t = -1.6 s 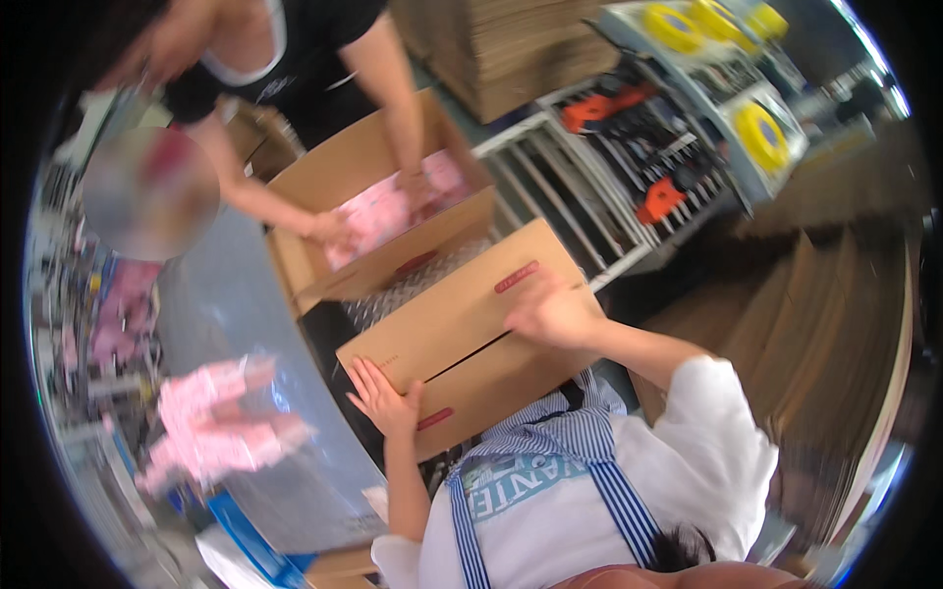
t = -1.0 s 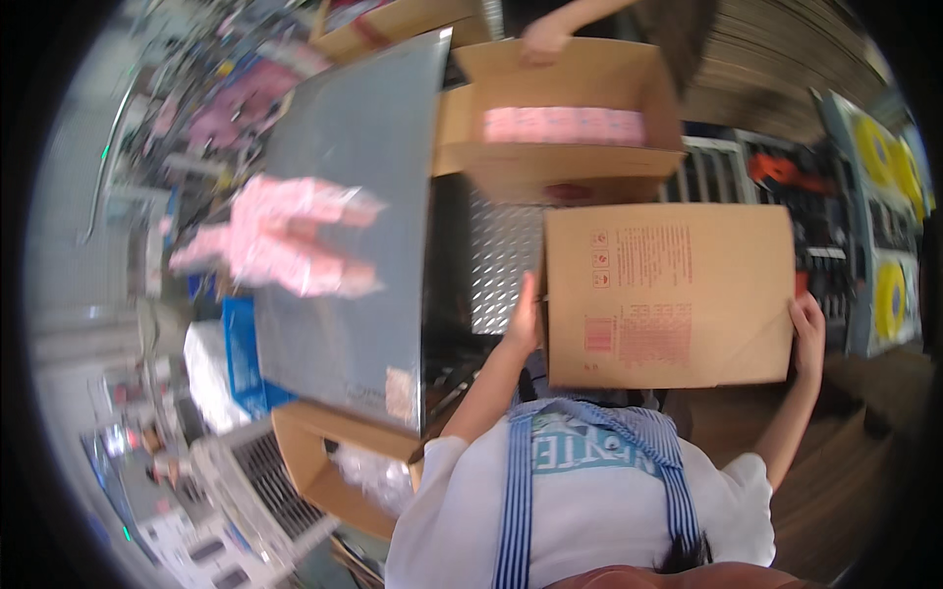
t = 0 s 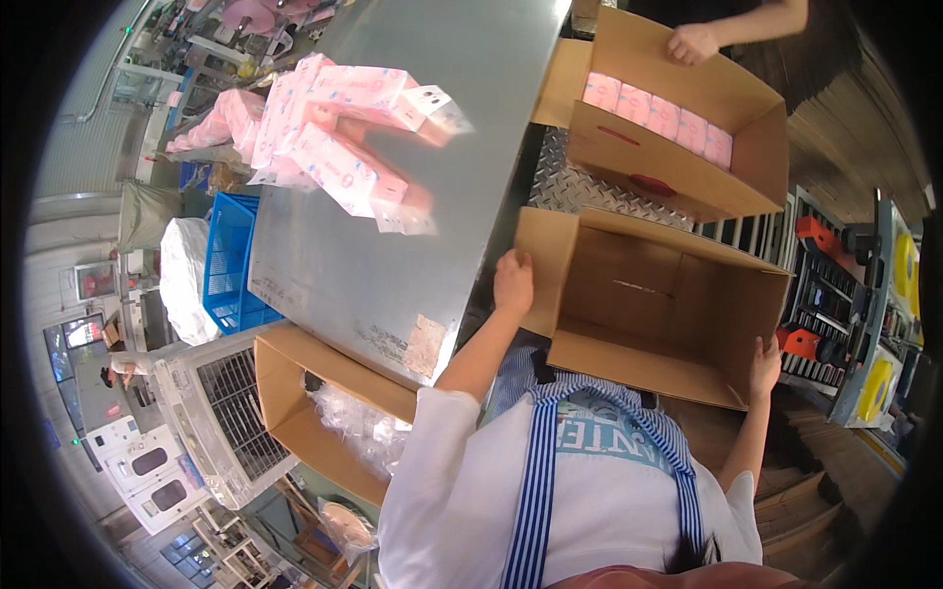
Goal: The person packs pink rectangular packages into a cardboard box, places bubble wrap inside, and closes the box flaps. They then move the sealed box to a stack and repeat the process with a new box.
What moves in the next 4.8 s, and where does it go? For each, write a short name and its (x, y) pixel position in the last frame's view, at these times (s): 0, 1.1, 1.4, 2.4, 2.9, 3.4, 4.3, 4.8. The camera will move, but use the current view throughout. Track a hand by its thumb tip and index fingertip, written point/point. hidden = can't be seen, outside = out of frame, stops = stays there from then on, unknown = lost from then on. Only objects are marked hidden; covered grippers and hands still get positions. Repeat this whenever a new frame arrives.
brown cardboard box: (656, 309) (606, 267) stops
two pink tissue packs: (361, 135) (414, 168) (544, 271) (578, 250) (572, 250) (532, 267) (558, 259) (560, 261)
left hand: (530, 263)/(516, 250) (401, 204)/(405, 197) (492, 257)/(513, 254) (391, 393)/(370, 397) (387, 405)/(379, 397) (353, 341)/(343, 336) (358, 432)/(344, 423) (311, 285)/(298, 276)
right hand: (760, 339)/(769, 334) (446, 171)/(466, 144) (609, 239)/(601, 226) (612, 255)/(609, 250) (596, 264)/(589, 260) (514, 265)/(506, 250) (600, 260)/(600, 252) (596, 253)/(598, 246)

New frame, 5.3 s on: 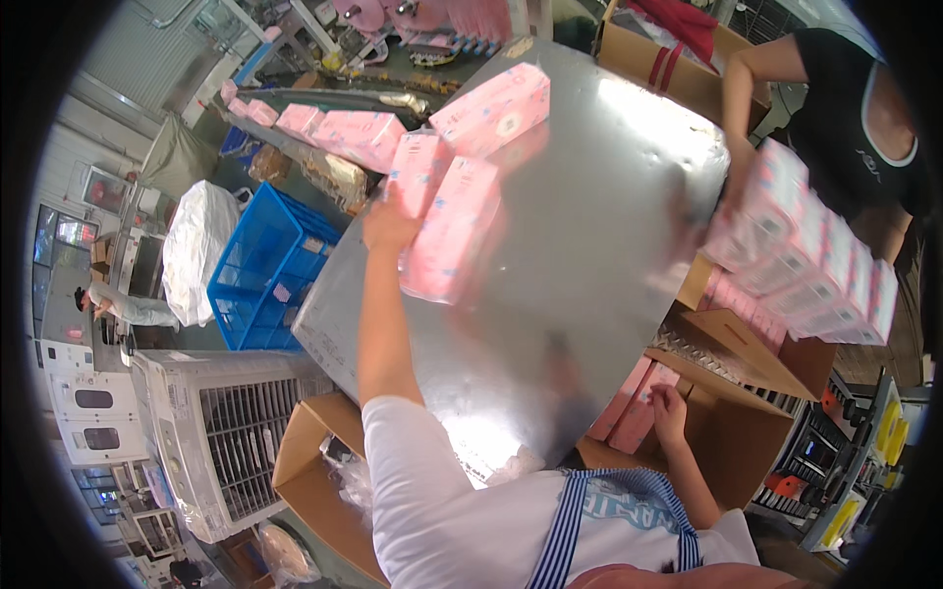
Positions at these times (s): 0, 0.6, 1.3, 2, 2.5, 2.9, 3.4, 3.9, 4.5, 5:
three pink tissue packs: (435, 199) (550, 292) (532, 308) (721, 432) (692, 429) (698, 425) (694, 423) stops
five pink tissue packs: hidden hidden hidden hidden hidden hidden (482, 201) (482, 201) (482, 201) (499, 215)
left hand: (428, 212)/(391, 187) (480, 161)/(468, 153) (447, 284)/(465, 284) (675, 404)/(682, 397) (666, 409)/(678, 387) (651, 407)/(651, 392) (527, 380)/(503, 360) (525, 375)/(502, 356) (481, 236)/(463, 215) (473, 196)/(452, 164)
right hand: (658, 394)/(655, 388) (612, 354)/(636, 319) (612, 275)/(588, 279) (755, 462)/(753, 448) (692, 426)/(708, 397) (679, 401)/(683, 390) (661, 453)/(663, 451) (591, 438)/(594, 431) (631, 320)/(631, 301) (604, 233)/(629, 196)

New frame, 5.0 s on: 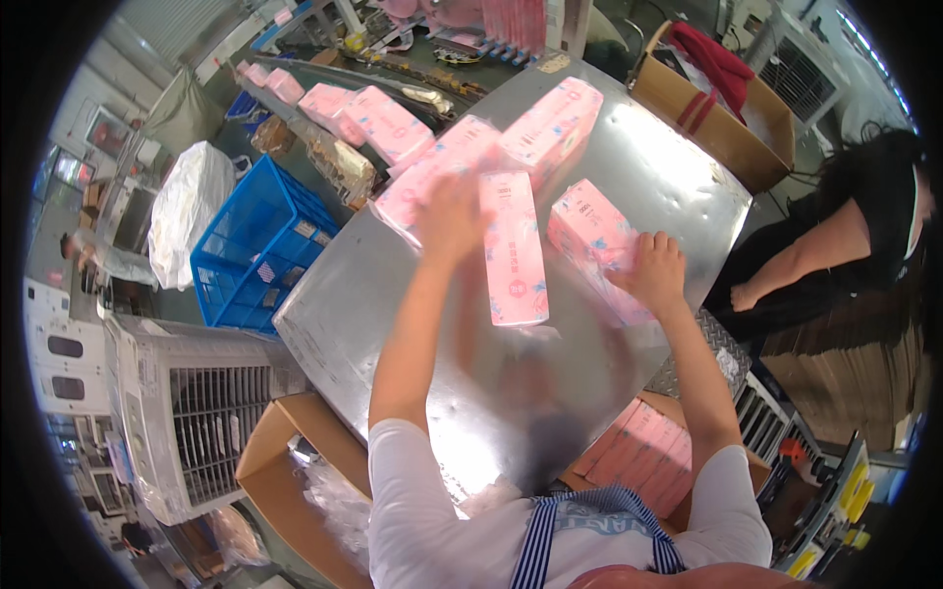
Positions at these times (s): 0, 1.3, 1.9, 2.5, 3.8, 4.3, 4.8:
five pink tissue packs: (508, 236) (438, 416) (464, 416) (464, 400) (584, 446) (650, 474) (653, 471)
left hand: (488, 214)/(472, 177) (395, 445)/(332, 425) (406, 456)/(362, 433) (381, 436)/(376, 423) (406, 421)/(433, 403) (612, 418)/(615, 426) (608, 438)/(610, 421)
right hand: (617, 275)/(648, 241) (481, 329)/(480, 303) (425, 251)/(422, 247) (511, 281)/(542, 225) (713, 466)/(704, 437) (714, 501)/(704, 496) (672, 512)/(684, 497)

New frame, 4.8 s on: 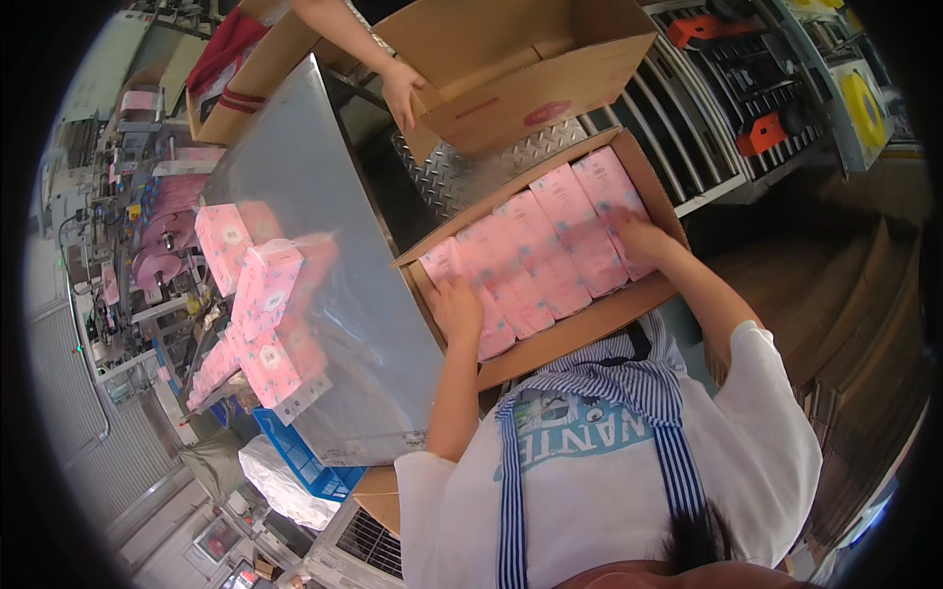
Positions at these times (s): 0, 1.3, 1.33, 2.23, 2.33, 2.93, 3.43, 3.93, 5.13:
brown cardboard box: (542, 262) (614, 177) (614, 175) (745, 58) (758, 57) (794, 57) (822, 94) (822, 94) hidden
five pink tissue packs: (539, 253) (595, 169) (595, 169) hidden hidden hidden hidden hidden hidden
left hand: (470, 289)/(455, 280) (548, 253)/(499, 229) (549, 254)/(500, 234) (619, 108)/(580, 96) (633, 101)/(593, 88) (696, 60)/(659, 46) (594, 201)/(587, 199) (564, 201)/(561, 196) (476, 292)/(462, 284)
right hand: (622, 243)/(611, 220) (617, 159)/(616, 139) (620, 156)/(618, 135) (722, 60)/(731, 46) (721, 67)/(731, 51) (732, 161)/(746, 139) (894, 310)/(908, 308) (865, 486)/(873, 492) (780, 187)/(784, 173)

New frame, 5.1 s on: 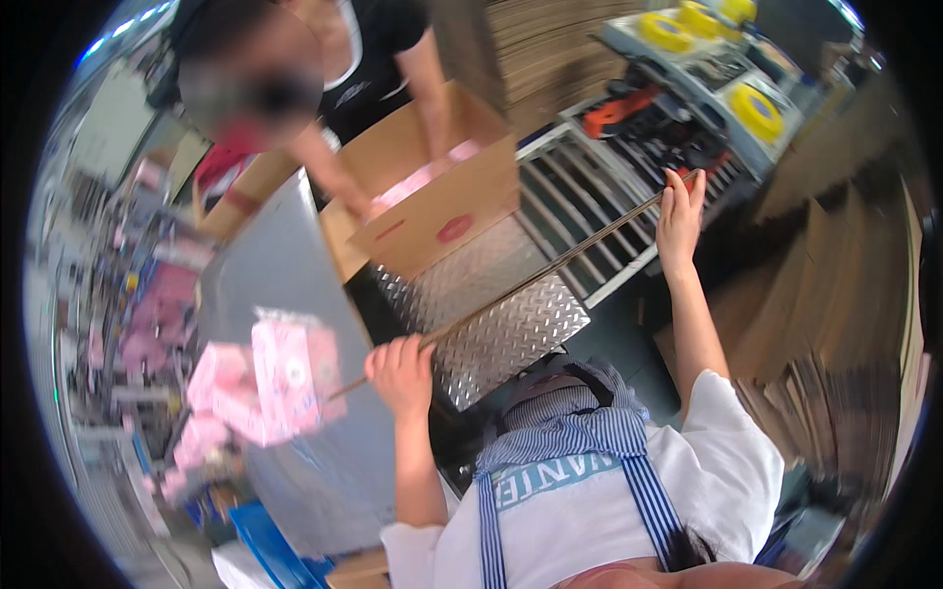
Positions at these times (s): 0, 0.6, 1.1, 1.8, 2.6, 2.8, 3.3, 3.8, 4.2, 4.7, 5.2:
brown cardboard box: (523, 283) (510, 236) (522, 295) (521, 297) (527, 275) (487, 309) (528, 304) (513, 314) (476, 323) (458, 329) (458, 329)
two pink tissue packs: hidden hidden hidden hidden hidden hidden hidden (252, 435) (252, 435) (281, 440) (316, 435)
left hand: (427, 345)/(414, 338) (389, 273)/(376, 279) (493, 309)/(492, 302) (502, 329)/(480, 307) (443, 334)/(434, 334) (406, 356)/(400, 351) (433, 373)/(423, 369) (376, 475)/(357, 480) (267, 463)/(264, 469) (271, 417)/(264, 418) (295, 419)/(278, 416)
right hand: (659, 192)/(659, 181) (577, 277)/(579, 271) (617, 282)/(606, 272) (568, 252)/(578, 249) (567, 267)/(573, 274) (559, 257)/(542, 226) (613, 211)/(613, 199) (578, 222)/(585, 209) (512, 248)/(496, 221) (487, 299)/(470, 286) (369, 444)/(332, 419)

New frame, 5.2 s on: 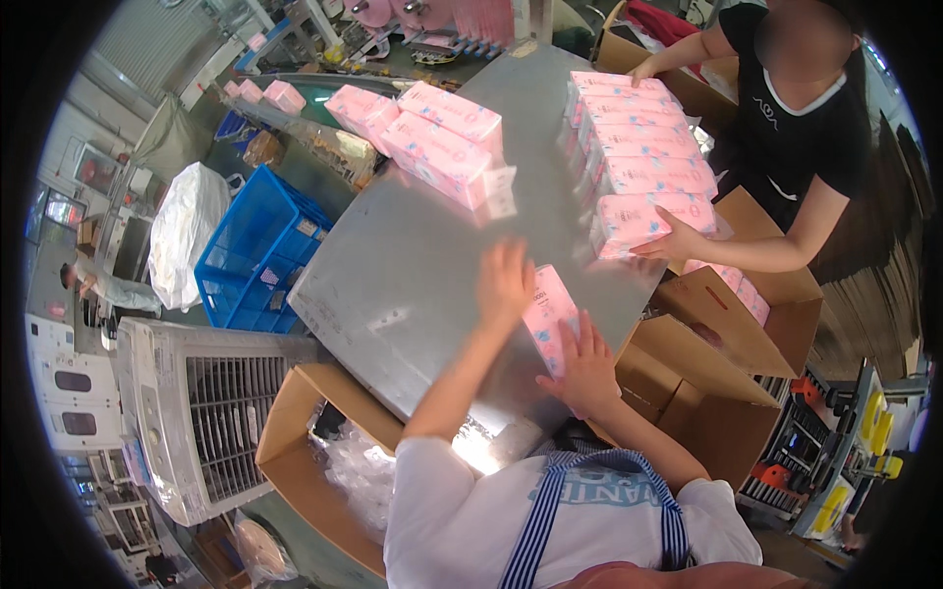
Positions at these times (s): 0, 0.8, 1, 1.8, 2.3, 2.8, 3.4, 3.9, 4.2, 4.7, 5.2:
two pink tissue packs: (548, 317) (554, 314) (604, 346) (600, 383) (623, 388) stops
three pink tissue packs: (427, 133) (427, 133) (427, 133) (427, 133) (457, 163) (521, 231) (516, 253) (586, 345) (713, 402) (675, 409) (670, 404)
left hand: (533, 268)/(524, 243) (516, 323)/(500, 309) (551, 353)/(537, 329) (625, 351)/(622, 345) (509, 169)/(496, 164) (444, 190)/(431, 188) (445, 250)/(466, 249) (497, 342)/(506, 330) (657, 369)/(666, 366) (658, 394)/(657, 374) (504, 428)/(499, 416)
right hand: (555, 371)/(570, 324) (587, 302)/(585, 289) (648, 348)/(632, 335) (613, 401)/(617, 387) (622, 328)/(621, 318) (560, 241)/(581, 196) (591, 204)/(566, 215) (673, 361)/(658, 343) (750, 436)/(745, 419) (683, 401)/(706, 382) (667, 409)/(678, 376)

